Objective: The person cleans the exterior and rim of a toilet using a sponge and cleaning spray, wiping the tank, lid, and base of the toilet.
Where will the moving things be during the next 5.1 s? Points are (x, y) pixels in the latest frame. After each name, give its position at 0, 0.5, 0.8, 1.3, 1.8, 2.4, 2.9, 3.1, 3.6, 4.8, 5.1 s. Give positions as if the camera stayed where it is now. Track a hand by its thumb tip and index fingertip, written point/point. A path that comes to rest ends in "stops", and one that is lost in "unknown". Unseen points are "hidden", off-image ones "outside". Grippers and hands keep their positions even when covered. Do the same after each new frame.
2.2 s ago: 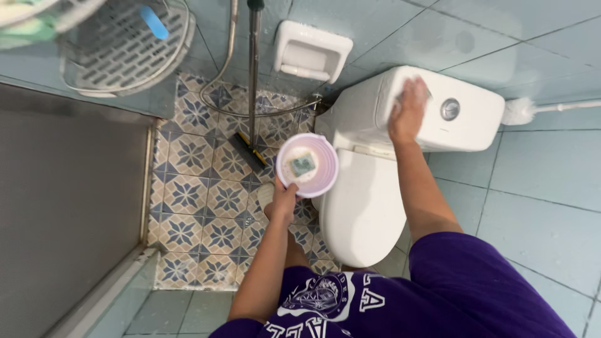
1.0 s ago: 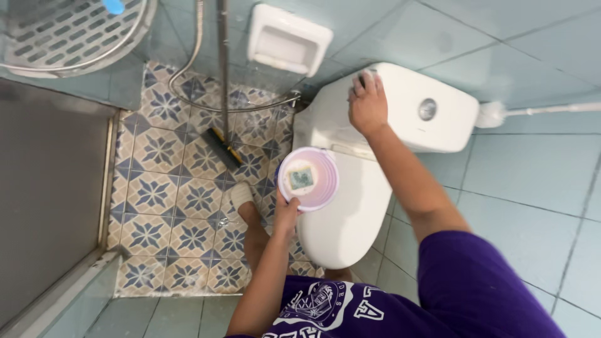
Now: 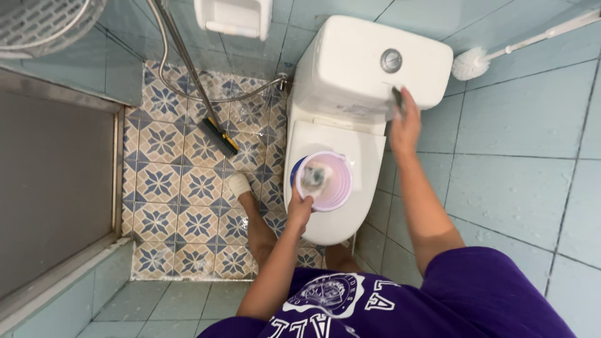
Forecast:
lilac and blue plastic pail: (322, 181) (317, 169) (317, 171) (295, 168) (261, 169) (242, 160) (265, 173) (258, 169) (234, 156) (233, 157) (241, 171)
dark green scouring pad: (398, 99) (397, 47) (426, 83) (310, 86) (304, 97) (292, 124) (267, 183) (277, 153) (302, 122) (294, 132) (289, 141)
left hand: (311, 200)/(300, 176) (304, 187)/(292, 166) (304, 190)/(293, 169) (284, 188)/(273, 171) (254, 191)/(243, 177) (233, 180)/(223, 164) (254, 186)/(245, 169) (250, 187)/(243, 175) (226, 173)/(219, 164) (221, 173)/(216, 161) (232, 187)/(226, 176)
right hand: (395, 109)/(402, 91) (377, 59)/(385, 36) (414, 86)/(430, 70) (326, 110)/(316, 97) (301, 114)/(298, 102) (291, 130)/(288, 128) (264, 191)/(262, 188) (280, 158)/(273, 152) (298, 122)/(298, 111) (293, 143)/(290, 132) (286, 148)/(286, 143)

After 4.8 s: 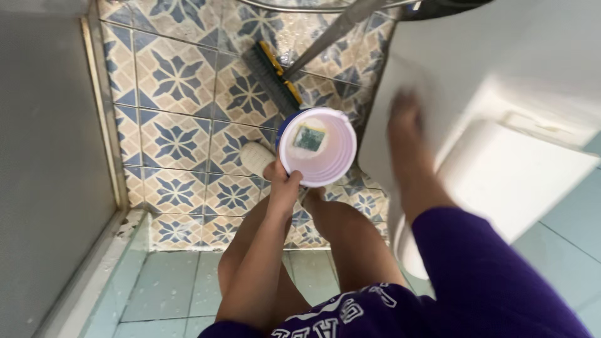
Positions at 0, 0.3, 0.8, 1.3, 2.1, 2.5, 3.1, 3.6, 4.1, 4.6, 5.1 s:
lilac and blue plastic pail: (317, 146) (331, 173) (357, 199) (350, 192) (319, 168) (318, 170) (340, 155) (365, 161) (310, 149) (271, 157) (277, 148)
dark green scouring pad: (406, 99) (399, 114) (387, 142) (375, 171) hidden hidden (415, 127) (356, 163) (480, 32) (424, 91) (388, 129)
left hand: (298, 174)/(285, 146) (317, 203)/(300, 175) (344, 225)/(323, 196) (336, 215)/(319, 194) (312, 196)/(292, 175) (311, 198)/(291, 178) (329, 185)/(311, 160) (341, 184)/(334, 161) (296, 179)/(285, 157) (254, 186)/(239, 160) (258, 182)/(245, 155)
right hand: (400, 116)/(399, 96) (390, 127)/(389, 115) (393, 194)/(383, 188) (378, 189)/(371, 171) (417, 129)/(426, 120) (408, 168)/(417, 163) (410, 146)/(412, 136) (359, 176)/(359, 164) (465, 53)/(477, 19) (416, 55)/(426, 38) (373, 97)/(368, 82)

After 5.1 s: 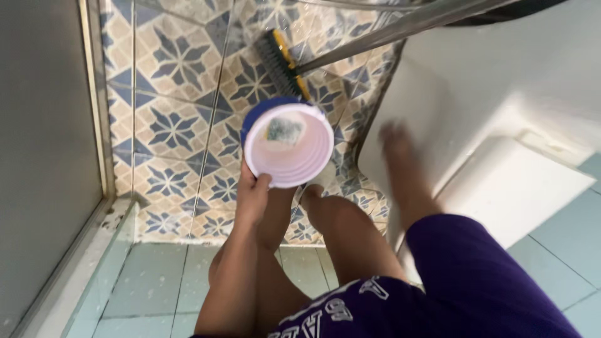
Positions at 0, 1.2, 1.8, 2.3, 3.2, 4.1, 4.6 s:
lilac and blue plastic pail: (287, 144) (336, 166) (315, 161) (325, 158) (376, 296) (441, 331) (448, 336)
dark green scouring pad: (393, 130) hidden hidden (418, 89) (406, 298) stops
left hand: (267, 178)/(253, 149) (320, 191)/(304, 158) (290, 188)/(281, 154) (305, 189)/(292, 154) (359, 302)/(367, 278) (434, 327)/(445, 308) (439, 331)/(454, 316)
right hand: (382, 96)/(379, 81) (439, 127)/(443, 102) (402, 63)/(405, 41) (410, 127)/(408, 100) (429, 326)/(429, 321) outside outside

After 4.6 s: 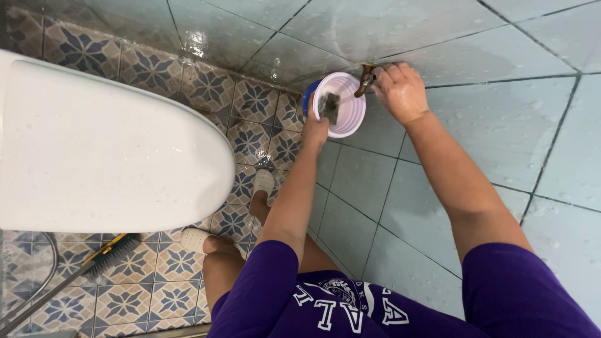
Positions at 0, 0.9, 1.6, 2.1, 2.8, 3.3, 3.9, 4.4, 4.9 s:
lilac and blue plastic pail: (337, 104) (339, 111) (321, 128) (212, 219) (84, 337) (65, 284) (32, 268) (33, 214) (7, 247)
dark green scouring pad: (330, 107) (330, 107) (330, 107) (258, 111) (111, 120) (52, 55) (70, 112) (73, 155) hidden
left hand: (324, 121)/(311, 94) (327, 129)/(313, 101) (313, 143)/(294, 115) (220, 224)/(187, 198) (138, 321)/(112, 317) (125, 282)/(97, 276) (94, 265)/(65, 264) (92, 217)/(64, 221) outside
right hand: (376, 88)/(376, 73) (366, 87)/(375, 70) (349, 95)/(352, 108) (226, 200)/(218, 168) (76, 189)/(58, 172) (18, 91)/(13, 85) (56, 134)/(47, 130) (71, 189)/(54, 184) outside

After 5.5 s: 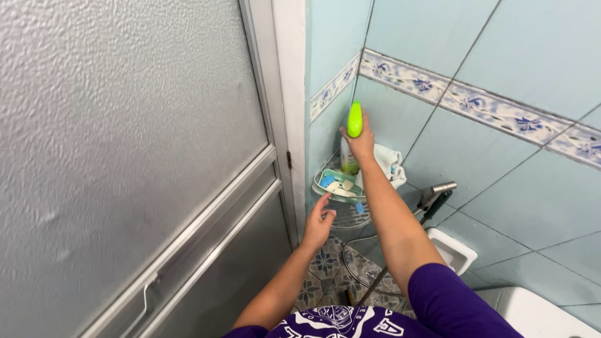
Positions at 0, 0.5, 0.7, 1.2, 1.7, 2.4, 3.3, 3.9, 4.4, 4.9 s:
spray bottle with green trigger: (352, 139) (423, 205) (471, 328) outside outside outside outside outside outside outside
left hand: (334, 212)/(328, 193) (381, 227)/(381, 225) (398, 284)/(400, 280) (423, 333)/(427, 331) (408, 331)/(411, 329) (376, 316)/(379, 314) (382, 315)/(386, 313) (375, 324)/(379, 323) outside outside
right hand: (341, 129)/(363, 107) (430, 197)/(449, 177) (475, 314)/(495, 301) outside outside outside outside outside outside outside

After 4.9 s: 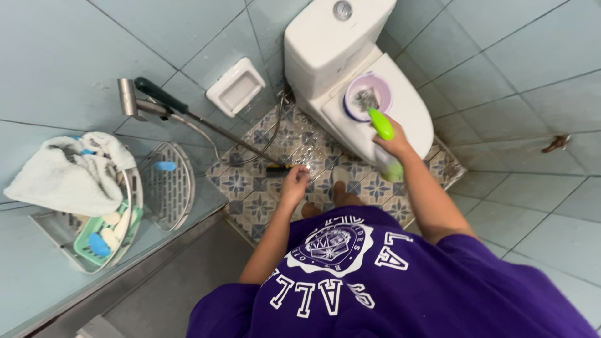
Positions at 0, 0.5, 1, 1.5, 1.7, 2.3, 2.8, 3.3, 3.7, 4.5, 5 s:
dark green scouring pad: (366, 99) (366, 99) (366, 99) (366, 99) (366, 99) (356, 101) outside outside outside hidden hidden
spray bottle with green trigger: (386, 146) (423, 187) (407, 118) (417, 100) stops
left hand: (307, 175)/(307, 169) (305, 176)/(305, 172) (345, 165)/(343, 158) (388, 149)/(374, 141) (393, 149)/(378, 140) (390, 181)/(376, 175) (374, 148)/(362, 140) (365, 72)/(347, 59) (383, 37)/(372, 10) (393, 20)/outside (395, 19)/outside
right hand: (373, 139)/(373, 120) (417, 168)/(429, 157) (399, 108)/(406, 98) (409, 108)/(421, 86) (420, 123)/(428, 101) (363, 113)/(354, 101) (371, 20)/(364, 5) (338, 19)/outside outside (374, 18)/(362, 22) outside/(367, 4)

